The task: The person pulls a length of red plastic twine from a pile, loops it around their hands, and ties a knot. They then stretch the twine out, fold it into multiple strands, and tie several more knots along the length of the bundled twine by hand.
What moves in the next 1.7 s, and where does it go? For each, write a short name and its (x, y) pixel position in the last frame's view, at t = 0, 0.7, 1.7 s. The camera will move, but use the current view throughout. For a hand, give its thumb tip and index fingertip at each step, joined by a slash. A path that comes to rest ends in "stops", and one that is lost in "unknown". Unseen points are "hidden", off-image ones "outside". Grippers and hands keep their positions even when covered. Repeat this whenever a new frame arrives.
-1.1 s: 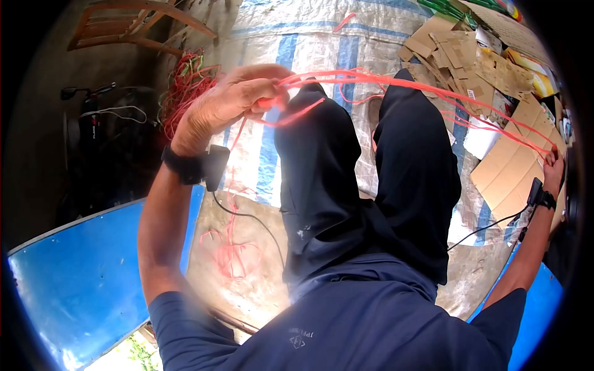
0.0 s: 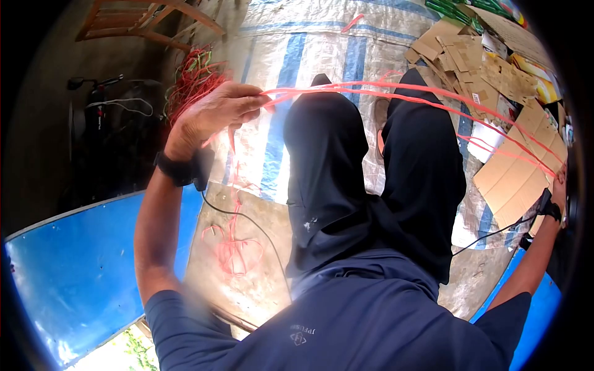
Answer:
red plastic twine strands: (413, 93) (399, 98) (451, 112)
left hand: (267, 96)/(271, 105) (238, 116)/(247, 115) (194, 83)/(194, 94)
right hand: (562, 169)/(564, 160) (564, 172)/(564, 165) (569, 174)/(568, 177)

